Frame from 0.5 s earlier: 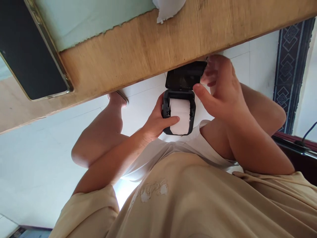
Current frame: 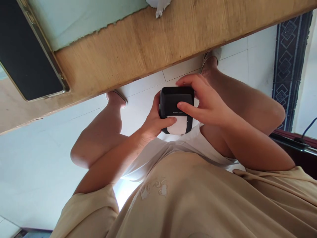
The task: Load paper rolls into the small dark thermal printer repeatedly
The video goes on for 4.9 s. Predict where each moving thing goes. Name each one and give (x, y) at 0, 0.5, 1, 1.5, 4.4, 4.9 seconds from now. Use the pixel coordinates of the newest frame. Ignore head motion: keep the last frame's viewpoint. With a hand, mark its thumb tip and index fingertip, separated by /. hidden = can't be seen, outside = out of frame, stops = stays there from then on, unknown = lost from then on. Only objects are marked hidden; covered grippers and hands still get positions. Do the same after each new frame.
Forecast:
small dark thermal printer: (177, 110) (171, 110) (178, 112) (177, 116) (178, 113) (174, 116)
white thermal paper roll: (177, 124) (172, 125) (178, 126) (179, 116) hidden (193, 103)
left hand: (178, 116)/(169, 93) (174, 112)/(167, 94) (163, 95)/(175, 95) (172, 102)/(174, 101) (171, 98)/(172, 101) (170, 99)/(173, 101)
right hand: (179, 104)/(177, 89) (173, 118)/(168, 89) (180, 120)/(173, 89) (211, 85)/(200, 83) outside/(158, 14) (187, 114)/(184, 97)

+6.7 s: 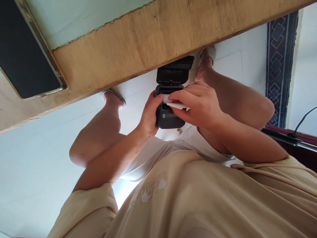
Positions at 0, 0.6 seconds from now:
white thermal paper roll: (173, 101) (179, 108)
left hand: (162, 92)/(165, 95) (181, 111)/(172, 91)
right hand: (173, 103)/(169, 101) (193, 82)/(197, 64)

